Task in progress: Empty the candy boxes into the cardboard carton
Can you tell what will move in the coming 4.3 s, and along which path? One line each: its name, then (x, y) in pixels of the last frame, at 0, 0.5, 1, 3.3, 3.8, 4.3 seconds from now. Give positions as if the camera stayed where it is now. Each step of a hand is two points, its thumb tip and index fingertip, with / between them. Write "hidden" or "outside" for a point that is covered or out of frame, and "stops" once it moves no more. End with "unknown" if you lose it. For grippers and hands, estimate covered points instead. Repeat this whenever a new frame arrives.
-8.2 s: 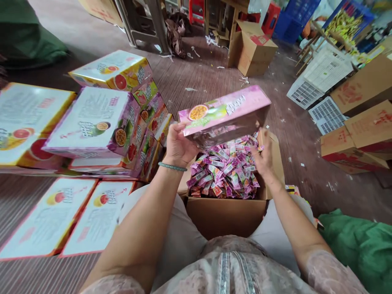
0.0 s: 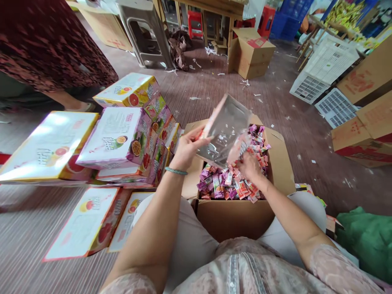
peach-orange candy box: (224, 131) (193, 115) (206, 121) hidden hidden hidden
yellow and pink grapefruit candy box: (127, 220) (127, 220) (127, 220) (148, 224) (159, 185) (231, 181)
left hand: (215, 140)/(211, 127) (186, 129)/(182, 127) (196, 131)/(195, 129) (146, 225)/(137, 225) (160, 208)/(143, 159) (233, 184)/(229, 170)
right hand: (236, 162)/(236, 157) (230, 159)/(230, 145) (226, 141)/(225, 132) unknown

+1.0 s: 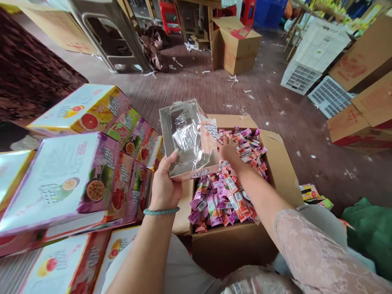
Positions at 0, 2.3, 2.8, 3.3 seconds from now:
yellow and pink grapefruit candy box: (119, 255) (139, 264) (118, 268) (230, 200)
left hand: (177, 155)/(176, 152) (134, 273)/(125, 270) outside/(55, 270) (233, 207)/(227, 187)

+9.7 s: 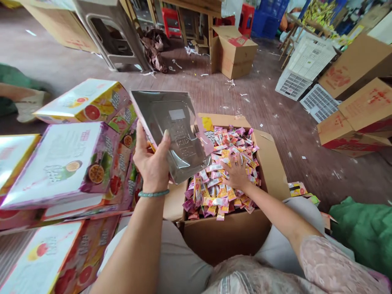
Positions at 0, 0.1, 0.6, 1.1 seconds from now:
yellow and pink grapefruit candy box: (171, 135) (164, 132) (161, 135) (191, 149)
left hand: (171, 133)/(145, 117) (167, 135)/(140, 116) (161, 134)/(146, 122) (181, 141)/(178, 139)
right hand: (223, 180)/(219, 163) (225, 171)/(222, 154) (242, 151)/(239, 140) (234, 154)/(235, 142)

